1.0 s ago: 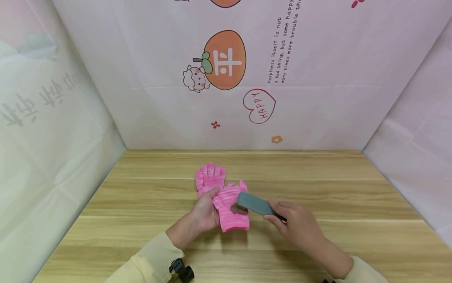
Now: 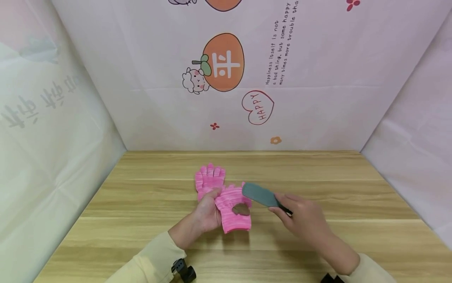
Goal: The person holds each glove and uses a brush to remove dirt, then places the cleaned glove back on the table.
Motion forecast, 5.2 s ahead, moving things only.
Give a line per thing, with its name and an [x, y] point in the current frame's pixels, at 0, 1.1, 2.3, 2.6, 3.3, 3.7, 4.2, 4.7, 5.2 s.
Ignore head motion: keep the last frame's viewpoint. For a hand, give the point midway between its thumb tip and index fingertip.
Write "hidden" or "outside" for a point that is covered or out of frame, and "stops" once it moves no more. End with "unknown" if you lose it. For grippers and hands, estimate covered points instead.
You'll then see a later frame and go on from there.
gray-green brush: [265, 197] [255, 206] [268, 208] [273, 207] [274, 201] [252, 204] [249, 209] [258, 211] [267, 211]
brown dirt patch: [241, 209] [244, 213] [247, 224] [251, 232] stops
right hand: [275, 203] [265, 210] [279, 212] [284, 211] [285, 206] [263, 209] [260, 213] [269, 214] [278, 215]

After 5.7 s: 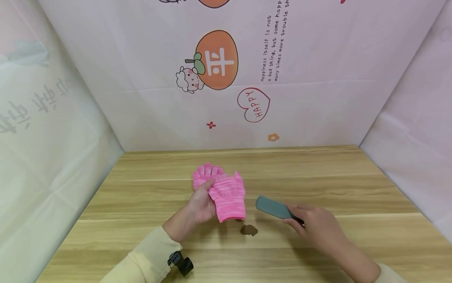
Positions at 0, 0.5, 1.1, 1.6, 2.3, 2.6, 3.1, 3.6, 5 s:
pink knit glove: [228, 197] [230, 193] [238, 182] [244, 175] [250, 177] [249, 181] [247, 184] stops
gray-green brush: [278, 210] [283, 211] [285, 212] [285, 212] [286, 213] [285, 214] [286, 215] [285, 214] [279, 216]
left hand: [225, 179] [228, 175] [236, 165] [244, 160] [252, 167] [252, 171] [249, 173] [239, 172] [230, 189]
right hand: [290, 215] [294, 216] [296, 217] [297, 217] [297, 218] [298, 219] [298, 220] [297, 219] [291, 222]

